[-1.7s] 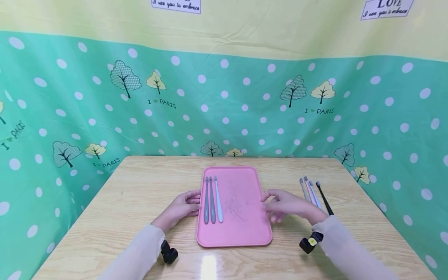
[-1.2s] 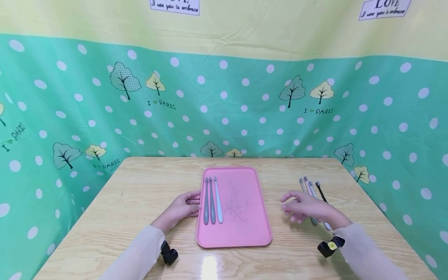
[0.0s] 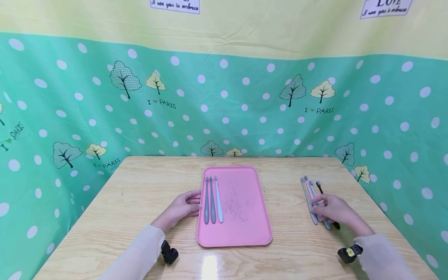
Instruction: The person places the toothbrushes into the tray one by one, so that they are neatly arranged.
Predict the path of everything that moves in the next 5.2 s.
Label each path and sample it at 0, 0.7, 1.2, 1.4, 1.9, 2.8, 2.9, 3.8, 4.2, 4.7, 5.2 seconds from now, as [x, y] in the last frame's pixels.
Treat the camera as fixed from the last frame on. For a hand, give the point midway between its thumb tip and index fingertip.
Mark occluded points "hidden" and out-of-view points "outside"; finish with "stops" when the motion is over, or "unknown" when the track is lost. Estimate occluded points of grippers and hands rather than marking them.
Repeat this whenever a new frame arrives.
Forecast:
light gray toothbrush: [309, 201] [307, 201] [303, 201] [303, 201] [298, 199] [282, 196] [280, 196] [250, 193] [239, 195] [230, 198] [226, 200]
right hand: [311, 207] [308, 209] [305, 211] [304, 212] [300, 209] [284, 206] [280, 206] [251, 204] [240, 207] [228, 209] [224, 212]

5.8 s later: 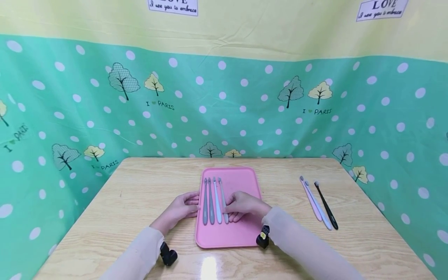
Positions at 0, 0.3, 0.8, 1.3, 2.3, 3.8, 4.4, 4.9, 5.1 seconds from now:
right hand: [222, 211] [222, 210] [222, 209] [222, 208] [234, 207] [283, 201] [306, 200] [314, 204] [314, 205]

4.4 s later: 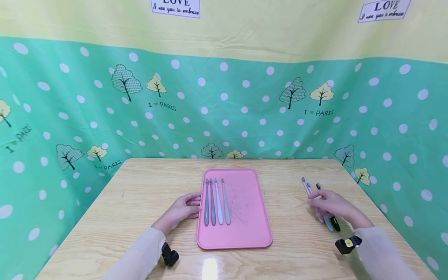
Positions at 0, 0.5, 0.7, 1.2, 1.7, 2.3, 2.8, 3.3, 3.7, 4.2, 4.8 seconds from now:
pink toothbrush: [309, 194] [309, 194] [311, 199] [307, 199] [306, 200] [303, 197] [296, 194] [289, 193] [283, 193] [268, 192] [250, 195]
right hand: [308, 201] [316, 205] [315, 206] [312, 208] [310, 211] [306, 208] [300, 205] [291, 205] [284, 204] [269, 203] [250, 208]

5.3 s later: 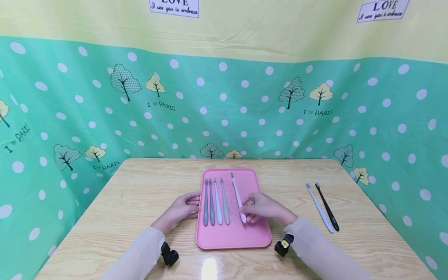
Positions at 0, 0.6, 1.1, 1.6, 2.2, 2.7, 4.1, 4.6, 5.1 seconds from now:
right hand: [238, 210] [233, 215] [231, 214] [230, 209] [229, 208] [230, 208] [261, 206] [284, 206] [307, 206]

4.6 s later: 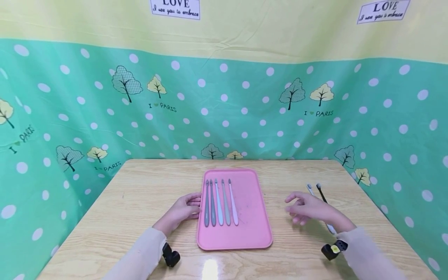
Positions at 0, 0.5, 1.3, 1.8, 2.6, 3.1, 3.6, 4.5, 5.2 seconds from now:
pale blue toothbrush: [313, 195] [313, 195] [313, 195] [321, 210] [317, 211] [312, 207] [298, 198] [267, 199] [245, 197]
right hand: [285, 207] [308, 206] [326, 213] [324, 216] [318, 219] [313, 216] [300, 211] [269, 208] [248, 209]

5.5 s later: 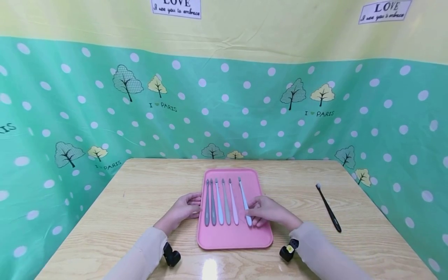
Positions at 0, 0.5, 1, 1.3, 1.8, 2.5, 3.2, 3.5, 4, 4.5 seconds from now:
right hand: [244, 212] [240, 212] [239, 212] [239, 211] [239, 208] [239, 209] [239, 209] [240, 209] [249, 209] [268, 206]

